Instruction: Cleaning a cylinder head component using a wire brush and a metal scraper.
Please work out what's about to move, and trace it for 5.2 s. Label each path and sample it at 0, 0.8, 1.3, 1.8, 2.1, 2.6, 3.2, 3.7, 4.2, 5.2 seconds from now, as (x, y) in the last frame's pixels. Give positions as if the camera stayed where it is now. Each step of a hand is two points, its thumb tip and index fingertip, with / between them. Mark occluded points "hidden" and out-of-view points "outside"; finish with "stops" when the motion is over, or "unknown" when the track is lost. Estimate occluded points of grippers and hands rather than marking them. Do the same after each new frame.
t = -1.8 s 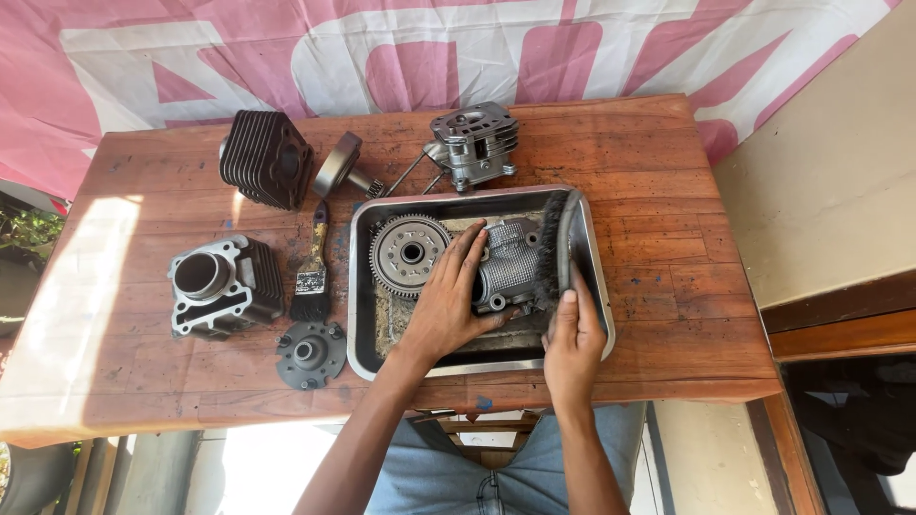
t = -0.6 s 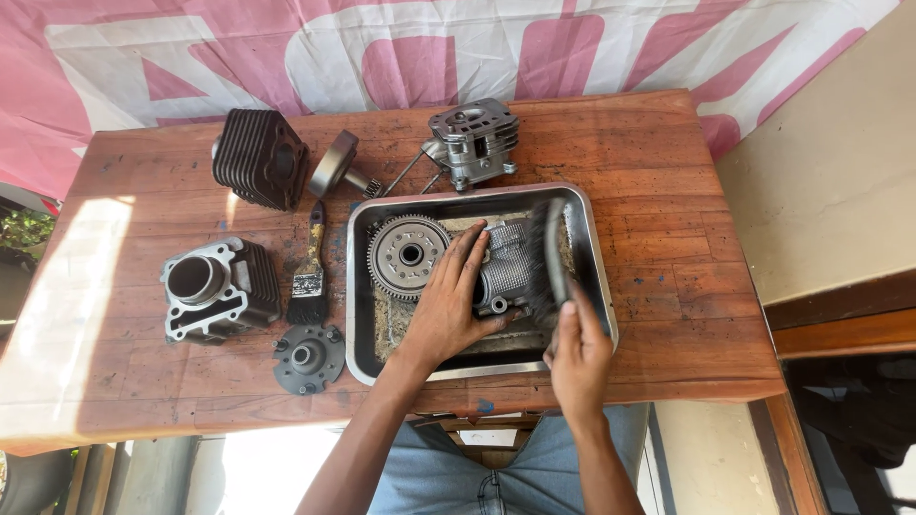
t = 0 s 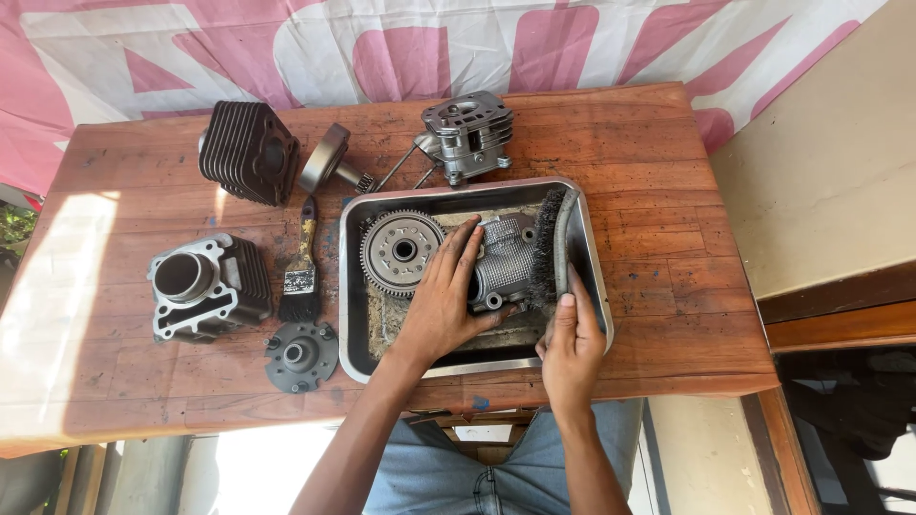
right hand: (570, 300)/(571, 265) (564, 313)/(559, 277) (571, 307)/(565, 272) (563, 311)/(555, 277) (564, 310)/(556, 276) (549, 317)/(538, 286) (550, 318)/(543, 283) (562, 307)/(561, 271) (554, 313)/(547, 279) (570, 301)/(567, 266)

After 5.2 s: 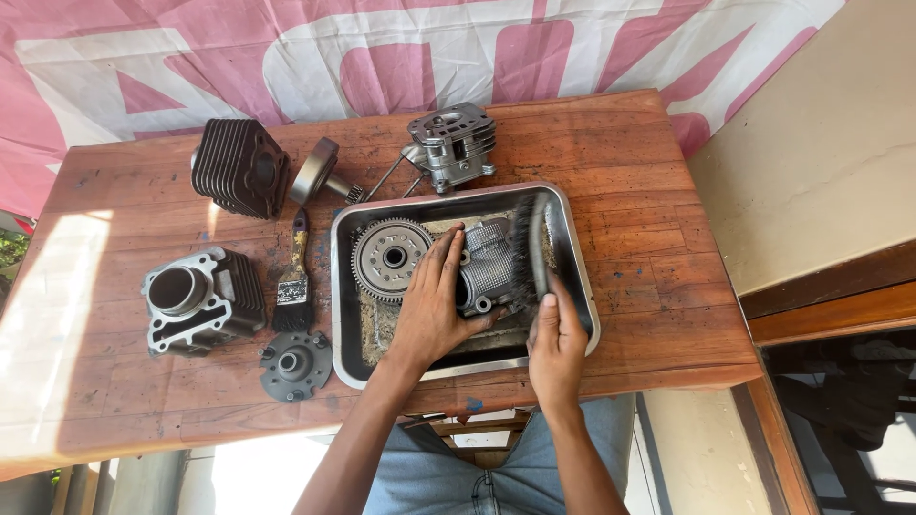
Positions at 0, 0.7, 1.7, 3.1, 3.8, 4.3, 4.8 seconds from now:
right hand: (552, 299)/(548, 266) (543, 303)/(543, 268) (533, 321)/(521, 290) (542, 325)/(530, 297) (546, 305)/(540, 279) (547, 301)/(542, 276) (524, 311)/(518, 285)

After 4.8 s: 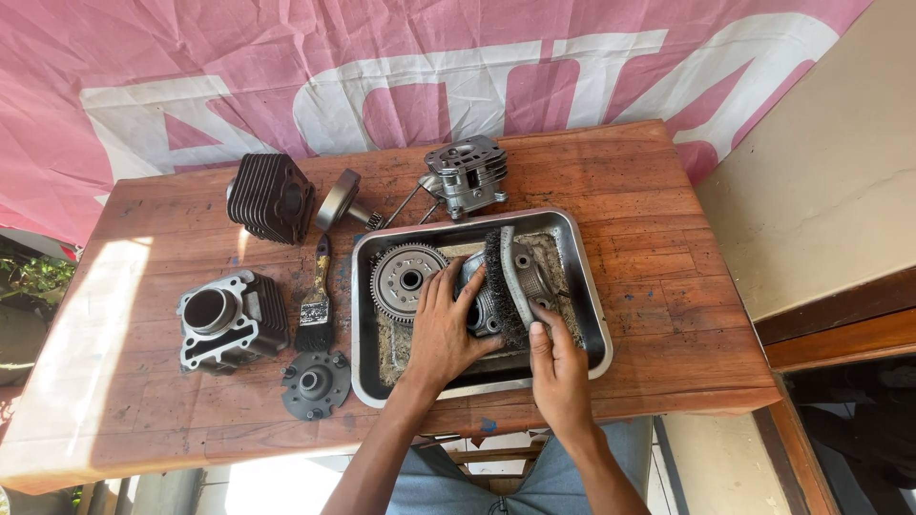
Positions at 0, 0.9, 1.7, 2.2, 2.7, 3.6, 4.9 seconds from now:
left hand: (501, 342)/(482, 265) (507, 343)/(466, 256) stops
right hand: (533, 330)/(526, 306) (535, 327)/(523, 303) (555, 313)/(547, 284) (563, 315)/(558, 284) (537, 321)/(527, 292) (540, 319)/(531, 292) (555, 304)/(547, 275)

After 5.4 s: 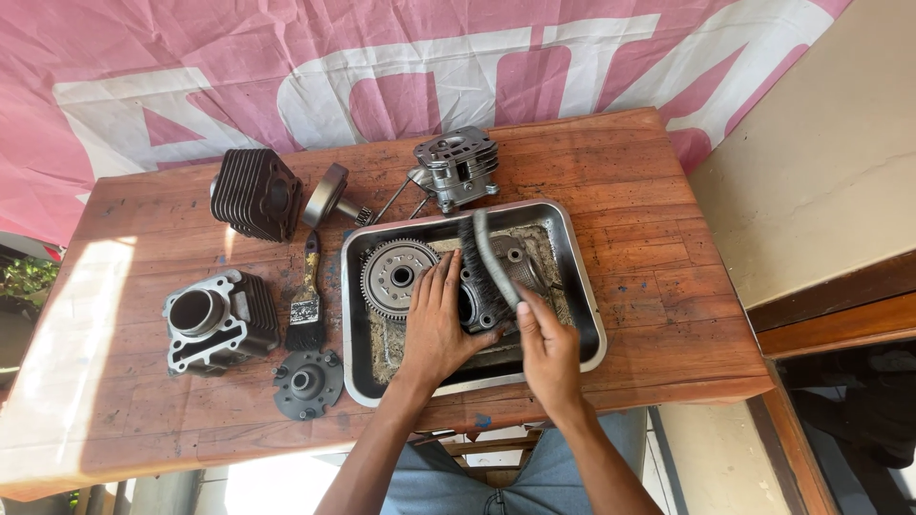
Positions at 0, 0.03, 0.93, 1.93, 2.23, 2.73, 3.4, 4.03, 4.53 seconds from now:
right hand: (530, 303)/(521, 276) (532, 303)/(522, 277) (548, 298)/(537, 269) (564, 284)/(555, 255) (548, 292)/(537, 266) (531, 307)/(527, 278) (540, 301)/(533, 273) (552, 289)/(540, 259) (535, 298)/(524, 268)

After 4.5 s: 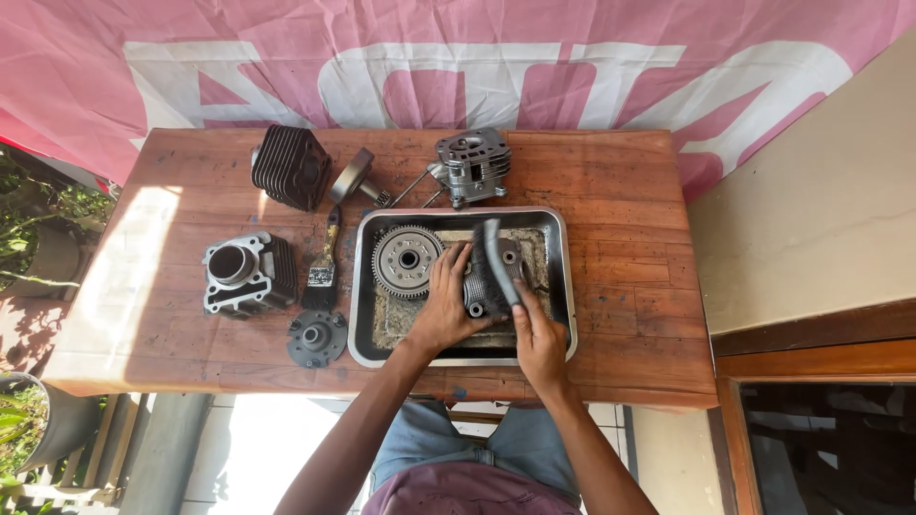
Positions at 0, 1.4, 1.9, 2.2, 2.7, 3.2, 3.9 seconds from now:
right hand: (519, 307)/(514, 280) (531, 298)/(528, 272) (534, 301)/(531, 274) (536, 304)/(530, 278) (523, 296)/(515, 274) (531, 297)/(522, 277) (542, 310)/(532, 292)

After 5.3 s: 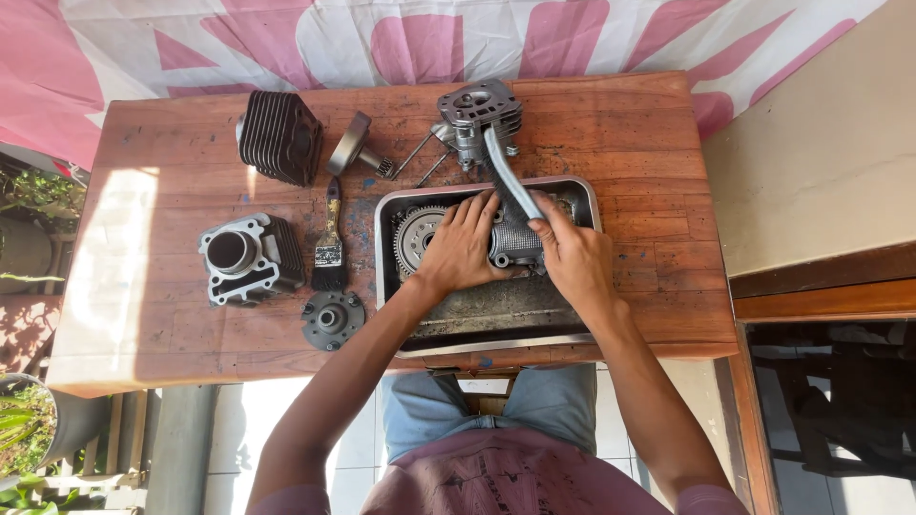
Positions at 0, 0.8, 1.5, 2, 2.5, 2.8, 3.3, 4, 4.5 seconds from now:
left hand: (521, 274)/(499, 191) (517, 268)/(491, 183) (521, 269)/(496, 182) (515, 268)/(495, 182) (529, 262)/(498, 179) (500, 283)/(492, 188) (478, 278)/(481, 196) (506, 268)/(484, 183) (505, 269)/(487, 185)
right hand: (533, 218)/(532, 196) (555, 230)/(551, 211) (558, 247)/(549, 223) (540, 261)/(539, 234) (566, 256)/(564, 232) (567, 266)/(554, 246) (559, 265)/(548, 243) (562, 269)/(546, 272) (546, 270)/(537, 268)

